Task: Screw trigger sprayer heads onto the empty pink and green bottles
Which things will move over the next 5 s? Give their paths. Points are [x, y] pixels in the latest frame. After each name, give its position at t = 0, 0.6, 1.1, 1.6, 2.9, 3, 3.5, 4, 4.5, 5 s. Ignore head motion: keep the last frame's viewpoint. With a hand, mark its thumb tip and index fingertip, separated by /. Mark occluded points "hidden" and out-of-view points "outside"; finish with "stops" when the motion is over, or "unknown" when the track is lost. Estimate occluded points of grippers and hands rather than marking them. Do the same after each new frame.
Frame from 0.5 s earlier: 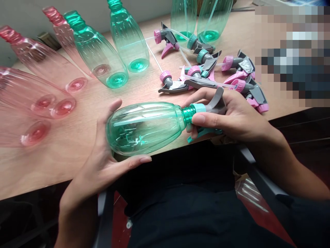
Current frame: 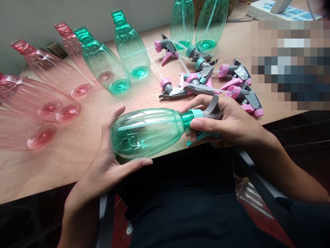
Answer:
left hand: [151, 162]/[124, 107] [150, 161]/[123, 108] [150, 163]/[120, 107] [142, 165]/[122, 108] [151, 162]/[124, 108] [151, 162]/[124, 107] [151, 162]/[124, 108] [151, 163]/[125, 106] stops

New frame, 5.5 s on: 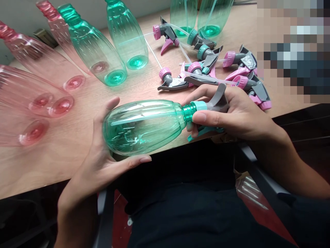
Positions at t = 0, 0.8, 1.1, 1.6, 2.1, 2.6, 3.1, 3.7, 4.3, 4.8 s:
left hand: [150, 162]/[119, 98] [151, 161]/[120, 97] [153, 161]/[126, 97] [153, 162]/[125, 97] [153, 164]/[125, 98] [153, 165]/[123, 97] [152, 162]/[127, 98] [151, 163]/[120, 97] [149, 177]/[115, 97] [149, 164]/[116, 95]

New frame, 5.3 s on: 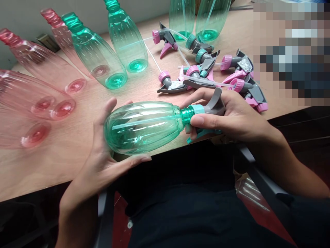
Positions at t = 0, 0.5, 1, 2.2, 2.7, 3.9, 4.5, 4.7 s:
left hand: [149, 160]/[117, 99] [142, 162]/[115, 101] [143, 156]/[119, 101] [148, 163]/[126, 100] [150, 165]/[129, 101] [148, 159]/[126, 100] [146, 165]/[126, 103] [146, 166]/[125, 103]

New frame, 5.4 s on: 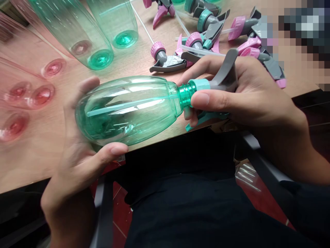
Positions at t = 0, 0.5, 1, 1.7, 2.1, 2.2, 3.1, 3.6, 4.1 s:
left hand: [136, 161]/[101, 80] [136, 167]/[102, 83] [136, 152]/[100, 78] [136, 156]/[100, 80] [135, 155]/[99, 79] [136, 158]/[100, 80] stops

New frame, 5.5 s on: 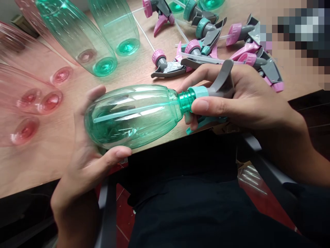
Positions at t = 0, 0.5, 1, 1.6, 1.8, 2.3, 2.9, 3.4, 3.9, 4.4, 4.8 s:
left hand: [139, 160]/[108, 91] [139, 160]/[108, 90] [139, 162]/[108, 88] [130, 148]/[107, 86] [133, 161]/[103, 90] [137, 166]/[105, 88] [138, 170]/[105, 90] [135, 160]/[105, 87] [137, 158]/[108, 86] [138, 168]/[106, 87] [139, 163]/[113, 89]
right hand: [185, 112]/[178, 96] [186, 112]/[178, 96] [185, 111]/[179, 96] [185, 105]/[177, 96] [186, 107]/[178, 97] [185, 109]/[178, 94] [185, 103]/[178, 96] [186, 110]/[179, 96] [185, 108]/[177, 95] stops

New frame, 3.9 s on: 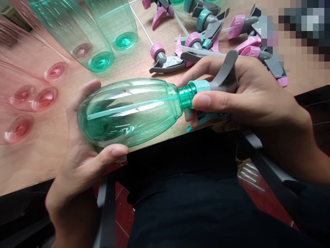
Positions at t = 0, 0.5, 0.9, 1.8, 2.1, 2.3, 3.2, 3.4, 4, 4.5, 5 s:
left hand: [135, 157]/[102, 79] [135, 167]/[101, 81] [137, 162]/[107, 83] [136, 159]/[110, 85] [137, 159]/[109, 86] [137, 156]/[111, 85] [134, 162]/[110, 83] unknown
right hand: [185, 103]/[177, 90] [183, 103]/[177, 89] [183, 105]/[178, 89] [183, 103]/[178, 90] [183, 104]/[178, 91] [183, 103]/[179, 89] [183, 102]/[181, 94] [183, 102]/[182, 95] [182, 101]/[179, 91] [184, 105]/[177, 89] [183, 106]/[176, 88]

